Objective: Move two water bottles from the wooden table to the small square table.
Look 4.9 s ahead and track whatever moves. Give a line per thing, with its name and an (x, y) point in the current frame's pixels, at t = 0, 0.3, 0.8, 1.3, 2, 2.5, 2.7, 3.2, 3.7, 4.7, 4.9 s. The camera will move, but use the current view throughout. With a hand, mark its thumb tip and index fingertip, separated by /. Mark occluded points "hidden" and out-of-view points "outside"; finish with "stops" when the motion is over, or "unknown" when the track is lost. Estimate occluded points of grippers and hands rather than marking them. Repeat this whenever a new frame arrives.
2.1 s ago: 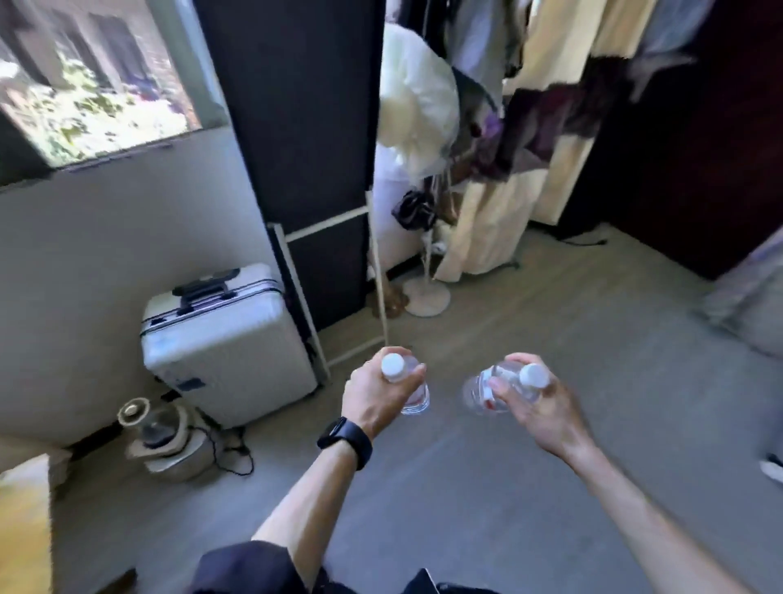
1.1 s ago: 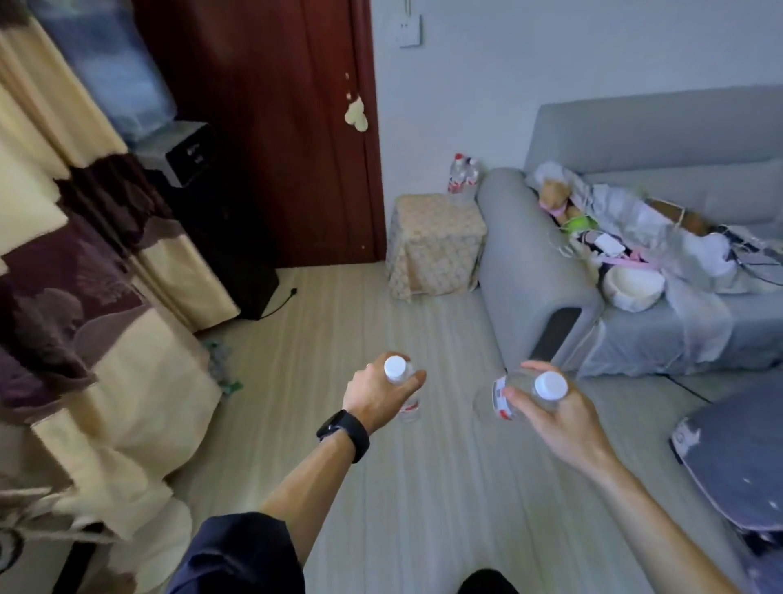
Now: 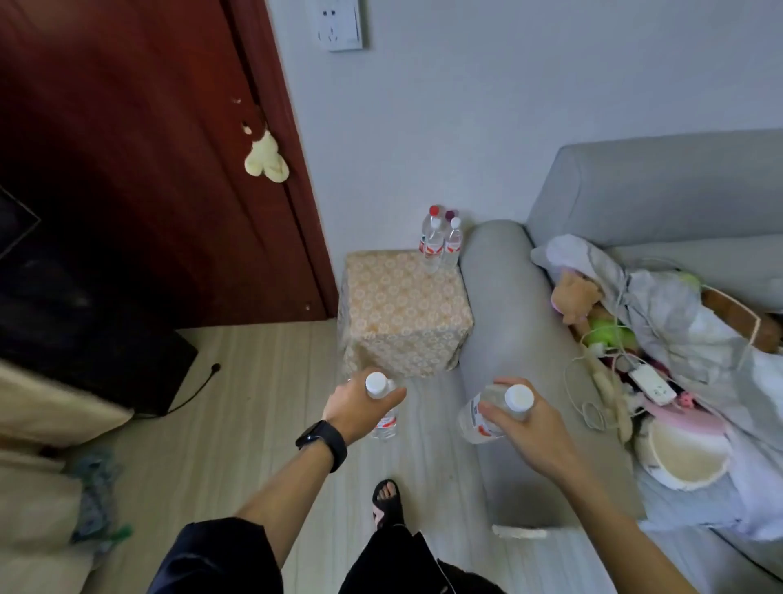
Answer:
clear water bottle, white cap, red label: (382, 405) (410, 302) (430, 246) (433, 257) (428, 263) (438, 243) (437, 246) (439, 247) (439, 240) hidden hidden
clear water bottle, white cap, red label: (493, 413) (498, 312) (485, 241) (463, 261) (464, 261) (458, 244) (457, 246) (458, 246) (457, 242) hidden hidden
left hand: (404, 388)/(386, 393) (429, 293)/(416, 292) (445, 241)/(429, 244) (446, 257)/(436, 253) (438, 261)/(425, 266) (449, 243)/(433, 244) (445, 253)/(432, 243) (446, 255)/(433, 248) (439, 245)/(429, 238) (258, 378)/(234, 386) outside
right hand: (481, 410)/(494, 391) (490, 309)/(501, 298) (471, 245)/(477, 238) (451, 266)/(458, 256) (455, 262)/(463, 263) (448, 247)/(454, 244) (450, 253)/(456, 243) (451, 253)/(459, 244) (461, 257)/(461, 236) (274, 293)/(260, 297) (177, 465)/(151, 473)

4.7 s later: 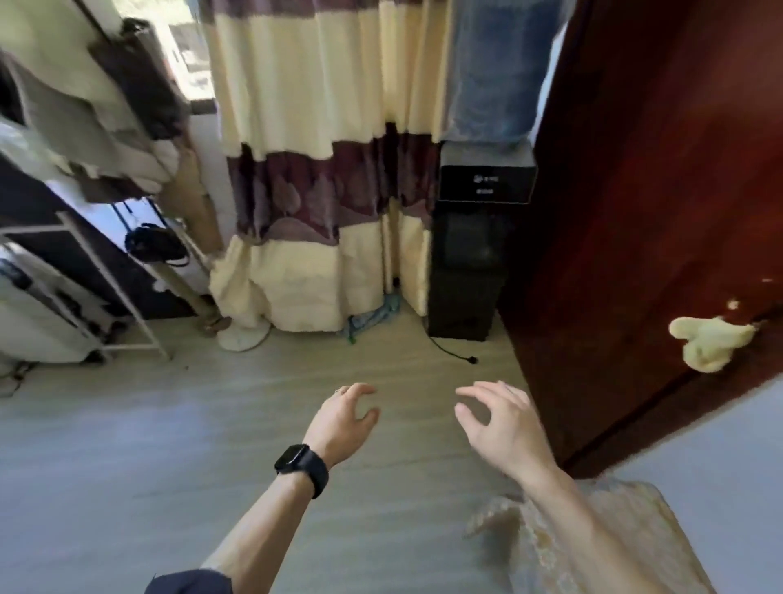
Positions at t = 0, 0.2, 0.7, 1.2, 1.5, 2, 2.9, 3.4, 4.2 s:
left hand: (377, 411)/(373, 391) (220, 394)/(217, 378) outside outside outside outside outside outside outside
right hand: (458, 404)/(456, 390) (288, 373)/(290, 357) outside outside outside outside outside outside outside

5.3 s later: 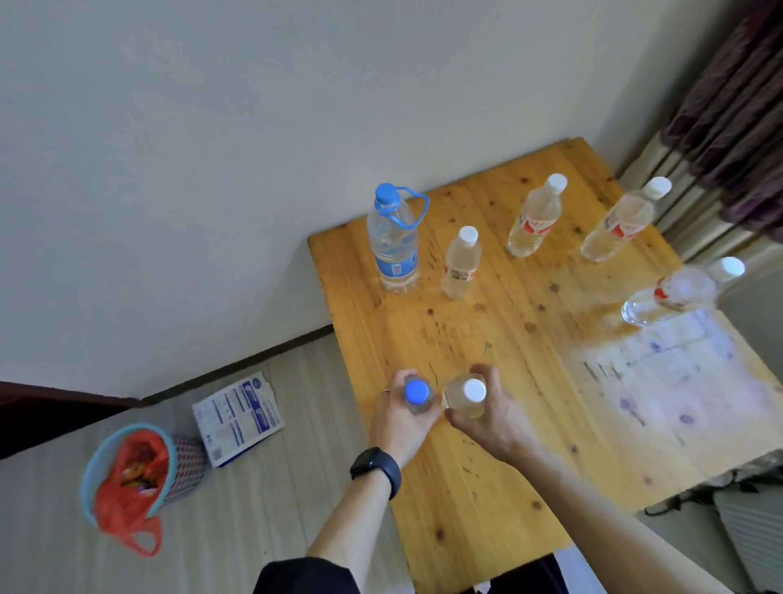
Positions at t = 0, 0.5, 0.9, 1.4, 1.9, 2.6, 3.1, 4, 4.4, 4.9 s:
small water bottle, blue cap, blue label: (417, 393) (481, 403) outside hidden hidden hidden hidden hidden hidden hidden
clear water bottle, white cap, red label: (465, 394) (593, 461) outside hidden hidden hidden hidden hidden hidden hidden
left hand: (444, 398)/(421, 379) (518, 419)/(498, 396) outside unknown
right hand: (447, 414)/(471, 375) (587, 463)/(630, 454) outside unknown

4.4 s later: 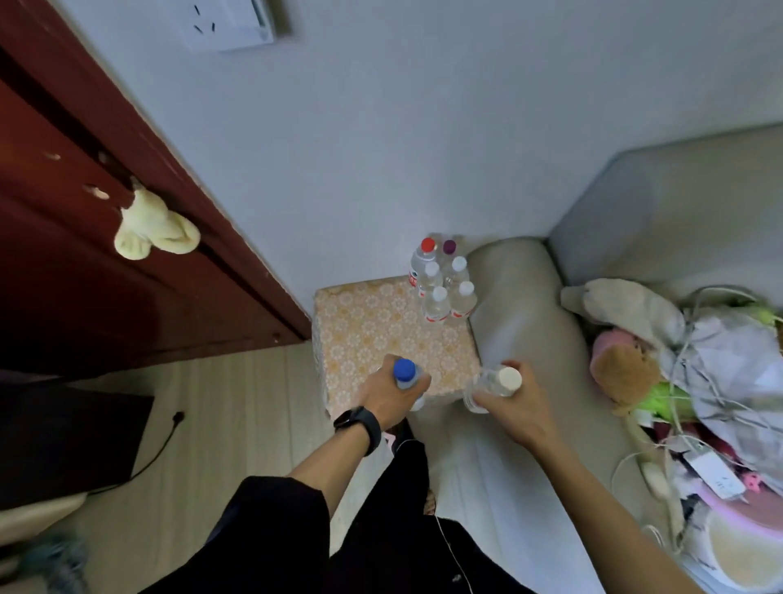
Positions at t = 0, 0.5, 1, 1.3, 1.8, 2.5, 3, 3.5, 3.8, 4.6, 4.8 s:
small water bottle, blue cap, blue label: (409, 382) (436, 342) (438, 332) (440, 328) (443, 328) (443, 329) (447, 320) (447, 320) hidden hidden hidden
clear water bottle, white cap, red label: (491, 388) (482, 334) (474, 334) (475, 325) (470, 320) (470, 322) (473, 307) hidden hidden hidden hidden
left hand: (428, 374)/(407, 367) (452, 337)/(428, 326) (457, 335)/(421, 321) (454, 334)/(430, 323) (451, 335)/(430, 319) (453, 338)/(432, 324) (428, 334)/(408, 315) (307, 499)/(285, 500) outside unknown
right hand: (473, 397)/(498, 370) (467, 341)/(480, 320) (459, 339)/(479, 321) (462, 334)/(468, 320) (459, 326)/(468, 312) (455, 331)/(467, 316) (473, 337)/(477, 328) (338, 398)/(331, 394) outside unknown

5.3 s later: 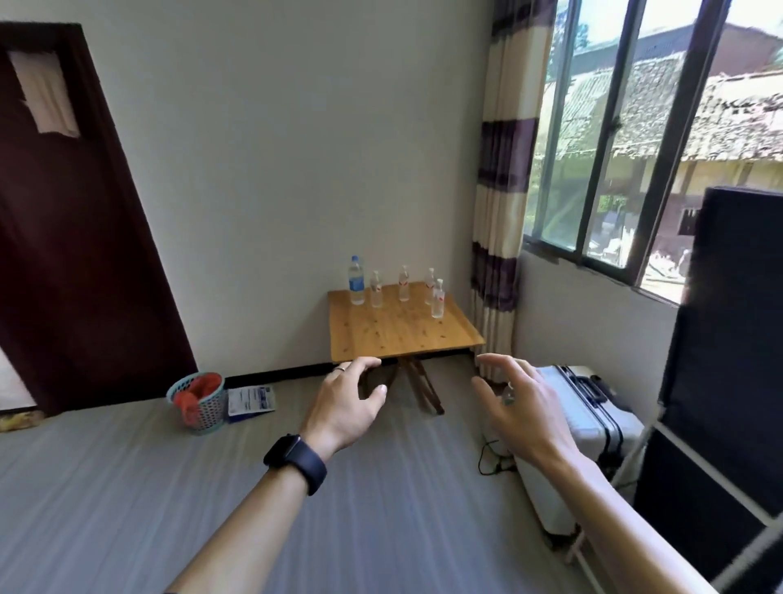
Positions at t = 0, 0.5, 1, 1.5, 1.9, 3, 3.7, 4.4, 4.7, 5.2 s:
clear water bottle, white cap, red label: (431, 287) (431, 287) (431, 287) (431, 287) (431, 287) (418, 303) (417, 303) (433, 258) (476, 219) (560, 219)
clear water bottle, white cap, red label: (438, 299) (438, 299) (438, 299) (438, 299) (438, 299) (436, 298) (439, 303) (464, 257) (501, 215) (573, 237)
left hand: (382, 388)/(380, 365) (408, 284)/(407, 273) (415, 267)/(412, 261) (413, 278)/(411, 276) (427, 284)/(423, 283) (422, 285)/(421, 284) (426, 286)/(419, 285) (436, 232)/(430, 240) (470, 192)/(469, 201) (559, 190)/(558, 207)
right hand: (475, 384)/(476, 359) (470, 289)/(476, 277) (460, 265)/(463, 260) (451, 277)/(453, 275) (449, 275)/(452, 275) (432, 281)/(433, 281) (430, 287)/(436, 286) (457, 237)/(462, 243) (488, 194)/(497, 200) (554, 196)/(568, 210)

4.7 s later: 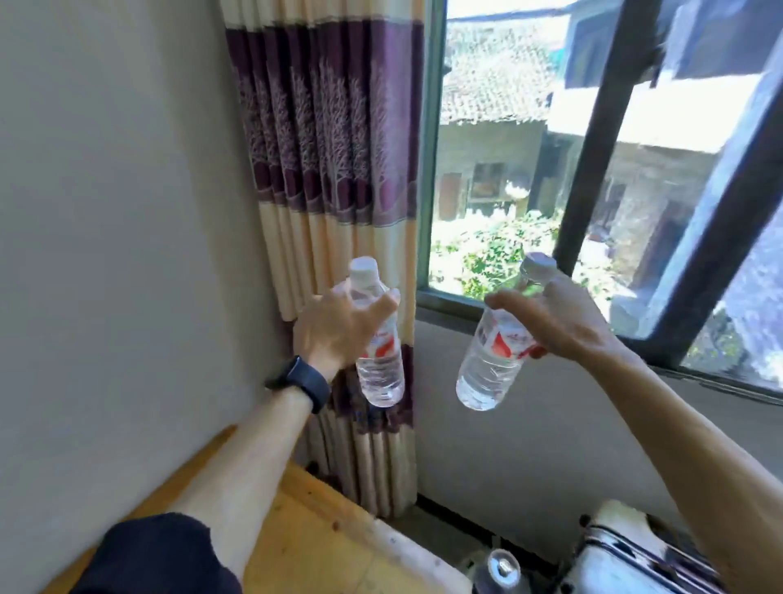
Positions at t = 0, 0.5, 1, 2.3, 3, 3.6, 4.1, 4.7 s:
clear water bottle, white cap, red label: (374, 334) outside hidden hidden hidden hidden hidden hidden
clear water bottle, white cap, red label: (503, 334) outside hidden hidden hidden hidden hidden hidden
left hand: (395, 291)/(374, 310) outside unknown

